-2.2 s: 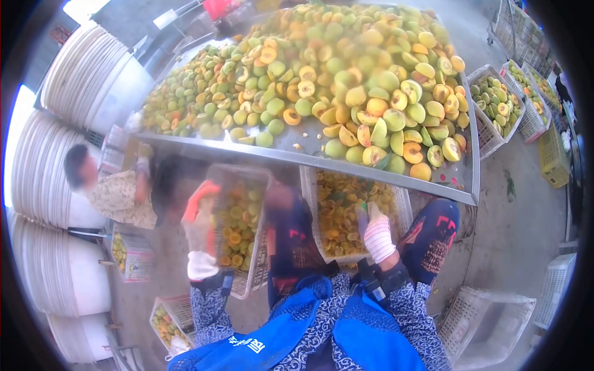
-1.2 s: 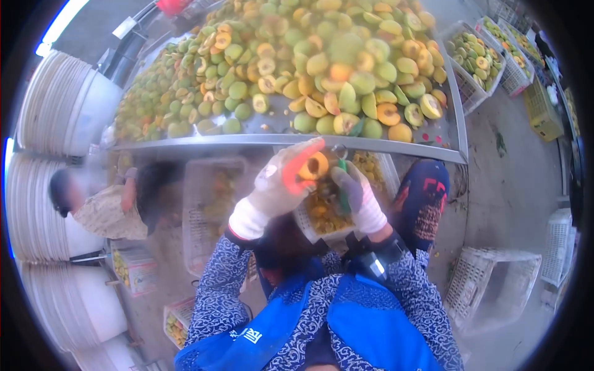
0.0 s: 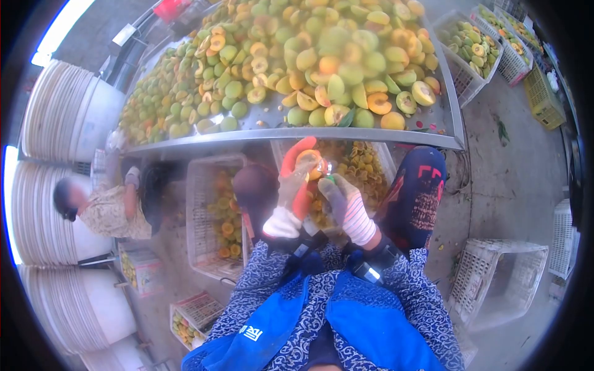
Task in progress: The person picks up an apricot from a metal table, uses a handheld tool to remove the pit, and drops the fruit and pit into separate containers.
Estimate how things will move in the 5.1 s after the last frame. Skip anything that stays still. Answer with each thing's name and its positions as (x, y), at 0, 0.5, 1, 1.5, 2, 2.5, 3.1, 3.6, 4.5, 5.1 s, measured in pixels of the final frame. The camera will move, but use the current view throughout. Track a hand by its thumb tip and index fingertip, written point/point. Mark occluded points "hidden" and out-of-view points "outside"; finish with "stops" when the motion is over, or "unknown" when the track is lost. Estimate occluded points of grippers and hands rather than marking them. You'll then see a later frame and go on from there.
green-handled pitting tool: (329, 177) (323, 182) (321, 188) (318, 192) hidden hidden hidden (344, 190) (343, 163) (335, 172)
orange apricot half: (309, 164) (315, 170) (319, 176) (329, 179) (334, 179) hidden hidden hidden hidden hidden
yellow-green apricot half: (257, 95) (257, 95) (257, 95) (257, 95) (257, 95) (257, 95) (257, 95) (267, 106) (296, 141) (300, 161)
left hand: (307, 157)/(312, 145) (302, 154)/(317, 148) (300, 154)/(321, 158) (311, 150)/(331, 161) (326, 155)/(335, 170) (335, 175)/(341, 180) (213, 169)/(217, 171) (257, 92)/(251, 86) (295, 140)/(297, 121) (282, 155)/(297, 137)
right hand: (323, 180)/(321, 183) (317, 190)/(323, 187) (315, 197)/(316, 194) (314, 192)/(304, 195) (319, 191)/(306, 202) (319, 194)/(316, 214) (352, 175)/(346, 195) (350, 170)/(339, 187) (330, 162)/(330, 158) (326, 177)/(324, 178)

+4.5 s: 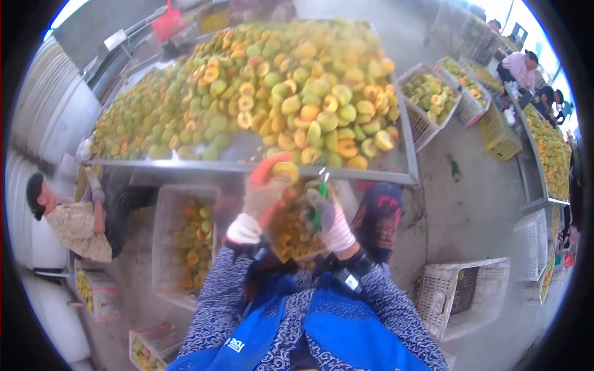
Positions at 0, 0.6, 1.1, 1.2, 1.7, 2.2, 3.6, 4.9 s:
green-handled pitting tool: (321, 193) (314, 200) (295, 210) (294, 210) (294, 215) hidden hidden hidden
yellow-green apricot half: (285, 173) (287, 189) (287, 204) (285, 204) (289, 204) (290, 207) (296, 204) hidden
left hand: (286, 171)/(286, 156) (274, 182)/(285, 170) (275, 184)/(289, 184) (276, 185)/(289, 184) (275, 187)/(288, 186) (281, 186)/(294, 190) (286, 176)/(295, 189) (303, 185)/(309, 194)
right hand: (311, 191)/(309, 189) (306, 204)/(304, 205) (289, 217)/(294, 216) (289, 217)/(295, 217) (290, 218)/(288, 217) (284, 234)/(279, 230) (278, 217)/(270, 221) (303, 212)/(310, 234)

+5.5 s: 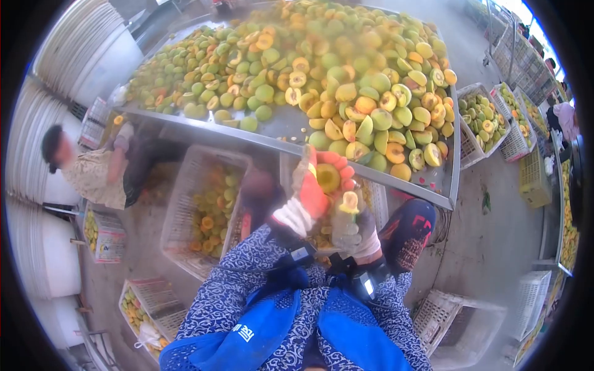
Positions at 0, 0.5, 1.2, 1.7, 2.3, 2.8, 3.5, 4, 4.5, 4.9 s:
green-handled pitting tool: (349, 211) (351, 207) (332, 205) (310, 194) (316, 209) (315, 216) (343, 200) (341, 210) (329, 208) (350, 200)
yellow apricot half: (293, 96) (293, 96) (300, 134) (308, 181) (315, 197) (322, 206) (314, 187) (251, 189) hidden hidden
yellow-green apricot half: hidden hidden hidden (297, 106) (297, 106) (297, 106) (297, 106) (297, 106) (309, 131) (322, 160)
left hand: (308, 148)/(331, 159) (234, 140)/(232, 138) (286, 117)/(284, 109) (291, 157)/(304, 155) (306, 168)/(321, 181) (321, 194)/(331, 199) (316, 188)/(317, 170) (259, 191)/(249, 169) (300, 116)/(304, 98) (309, 165)/(329, 148)
right hand: (360, 196)/(350, 216) (355, 192)/(342, 205) (329, 205)/(320, 205) (305, 199)/(307, 200) (309, 215)/(309, 209) (319, 221)/(320, 246) (339, 209)/(338, 211) (337, 215)/(344, 216) (325, 213)/(332, 212) (352, 187)/(339, 188)

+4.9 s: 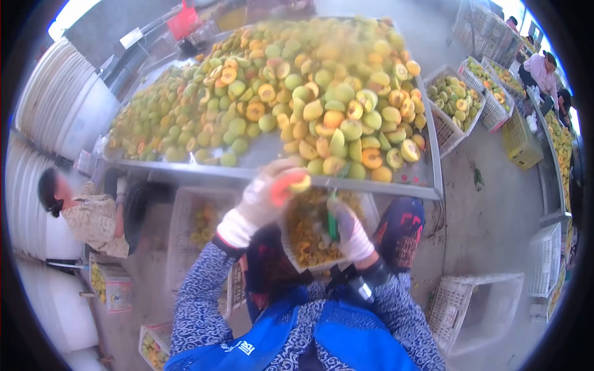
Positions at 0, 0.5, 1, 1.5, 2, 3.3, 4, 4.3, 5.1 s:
green-handled pitting tool: (332, 215) (329, 207) (309, 215) (311, 222) (305, 234) (294, 235) (291, 231) (297, 231) (313, 216)
yellow-green apricot half: (298, 183) (308, 217) (301, 221) (297, 223) (297, 228) (290, 224) (295, 221) (298, 220) (312, 206)
left hand: (287, 190)/(302, 171) (294, 208)/(305, 193) (295, 205)/(300, 192) (282, 206)/(291, 193) (281, 208)/(289, 195) (274, 214)/(291, 201) (292, 200)/(306, 205) (285, 202)/(303, 201) (292, 179)/(317, 187)
right hand: (331, 203)/(320, 206) (313, 215)/(313, 206) (310, 224)/(309, 213) (309, 228)/(313, 223) (304, 240)/(308, 239) (290, 244)/(287, 242) (292, 241)/(292, 258) (296, 237)/(297, 257) (317, 223)/(326, 245)

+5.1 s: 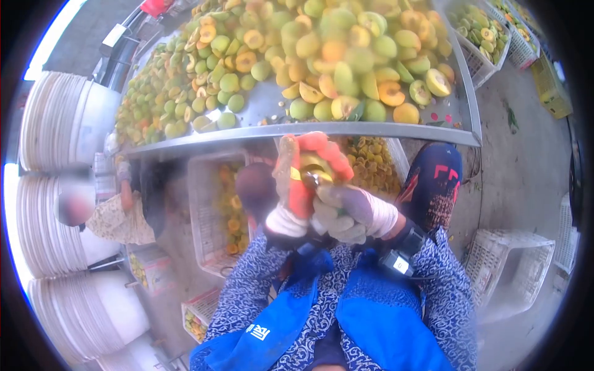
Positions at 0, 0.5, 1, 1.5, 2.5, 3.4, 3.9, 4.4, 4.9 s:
green-handled pitting tool: (316, 183) (347, 193) (346, 181) (344, 188) (346, 160) (324, 189) (323, 197) (322, 195) (326, 201)
yellow-orange apricot half: hidden hidden hidden hidden (314, 177) (316, 177) (318, 181) (326, 183) (335, 189)
left hand: (282, 137)/(317, 143) (211, 150)/(205, 138) (252, 76)/(255, 70) (250, 87)/(251, 77) (311, 159)/(330, 147) (293, 158)/(314, 151) (292, 163)/(318, 152) (310, 185)/(328, 155) (324, 171)/(348, 178)
right hand: (322, 191)/(337, 220) (348, 171)/(345, 190) (349, 163)/(341, 183) (344, 169)/(339, 190) (332, 167)/(332, 161) (316, 198)/(319, 195) (326, 194)/(320, 220) (321, 201)/(315, 210) (330, 198)/(342, 228)

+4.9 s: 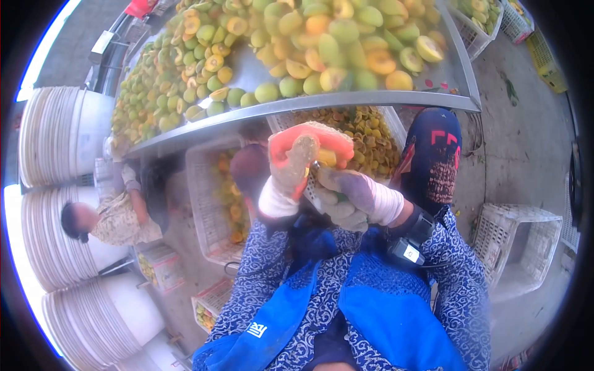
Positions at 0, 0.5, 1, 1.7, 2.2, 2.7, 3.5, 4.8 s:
green-handled pitting tool: (317, 173) (325, 170) (302, 154) (336, 145) (326, 147) (324, 140) (317, 148) (320, 157)
yellow-orange apricot half: (324, 157) (314, 139) (274, 161) (257, 188) hidden hidden hidden hidden
pale green apricot half: (249, 100) (249, 100) (249, 100) (249, 100) (249, 99) (249, 98) (306, 139) (309, 145)
left hand: (309, 137)/(339, 145) (278, 118)/(312, 114) (244, 143)/(263, 128) (232, 169)/(239, 155) (262, 89)/(253, 78) (222, 86)/(240, 70) (280, 124)/(299, 110) (292, 123)/(317, 120)
right hand: (322, 169)/(337, 200) (334, 159)/(347, 192) (306, 168)/(305, 161) (336, 156)/(342, 151) (326, 161)/(329, 150) (324, 148)/(322, 156) (315, 157)/(320, 157) (317, 168)/(310, 168)

